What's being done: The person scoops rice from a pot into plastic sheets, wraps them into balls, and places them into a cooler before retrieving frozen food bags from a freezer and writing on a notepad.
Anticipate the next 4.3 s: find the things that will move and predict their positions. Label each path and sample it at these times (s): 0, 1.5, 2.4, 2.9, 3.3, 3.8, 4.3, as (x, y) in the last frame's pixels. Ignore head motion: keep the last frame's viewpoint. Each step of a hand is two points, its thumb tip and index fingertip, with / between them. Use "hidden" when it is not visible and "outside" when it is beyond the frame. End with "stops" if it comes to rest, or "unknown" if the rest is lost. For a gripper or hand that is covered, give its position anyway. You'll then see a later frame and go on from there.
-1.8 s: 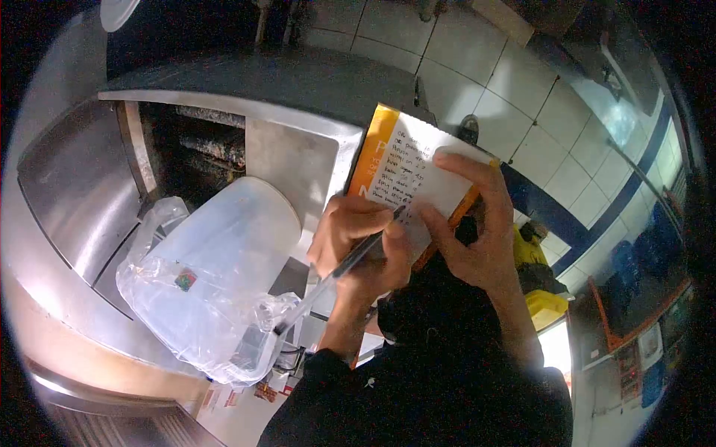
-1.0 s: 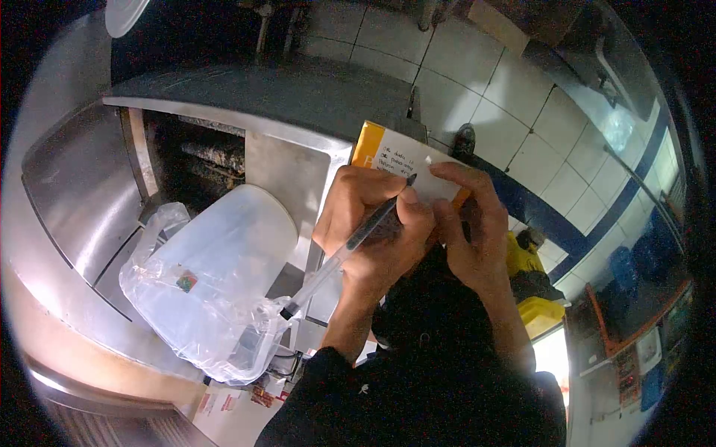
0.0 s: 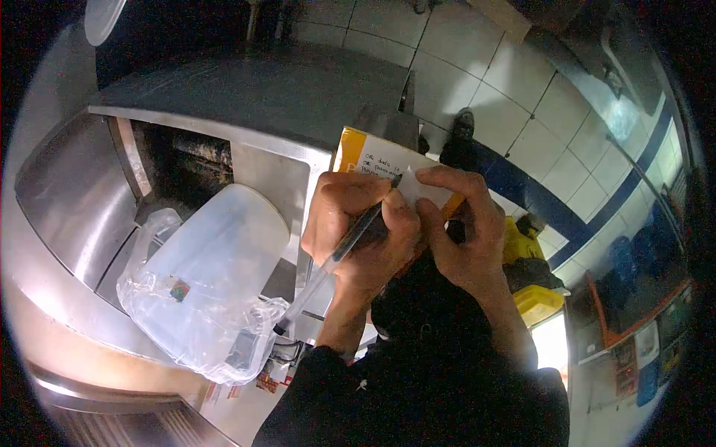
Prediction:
clear ballpoint pen: (338, 254) (337, 266) (340, 258) (298, 295) (302, 289) (313, 296) (311, 290)
left hand: (400, 188)/(373, 185) (401, 194)/(371, 196) (407, 189)/(377, 187) (336, 248)/(316, 244) (344, 235)/(324, 239) (355, 247)/(337, 244) (355, 248)/(337, 241)
right hand: (423, 204)/(426, 172) (421, 202)/(421, 170) (421, 201)/(423, 168) (438, 193)/(444, 161) (412, 208)/(444, 156) (407, 238)/(431, 191) (409, 229)/(428, 182)

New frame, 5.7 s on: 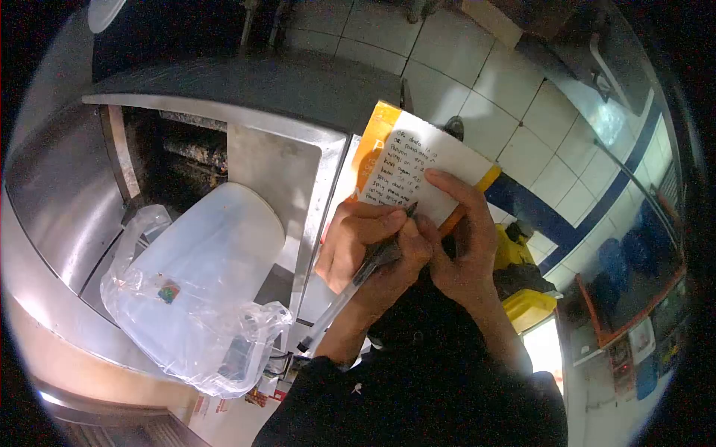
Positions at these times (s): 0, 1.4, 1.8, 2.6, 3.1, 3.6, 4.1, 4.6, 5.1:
clear ballpoint pen: (358, 278) (361, 274) (360, 276) (361, 278) (358, 278) (337, 281) (315, 292) (319, 291) (339, 302)
left hand: (414, 217)/(394, 215) (417, 208)/(393, 212) (415, 211)/(396, 211) (415, 208)/(396, 212) (413, 213)/(393, 216) (389, 224)/(362, 227) (358, 242)/(335, 242) (365, 246)/(340, 245) (395, 252)/(359, 252)

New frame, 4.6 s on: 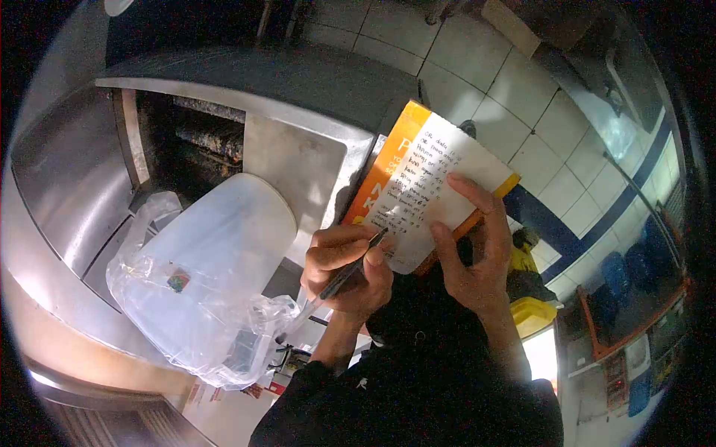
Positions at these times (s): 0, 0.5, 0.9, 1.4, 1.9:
clear ballpoint pen: (331, 287) (350, 299) (363, 293) (372, 290) (374, 289)
left hand: (380, 245)/(355, 242) (409, 253)/(372, 250) (416, 245)/(381, 243) (421, 238)/(398, 240) (426, 240)/(395, 241)

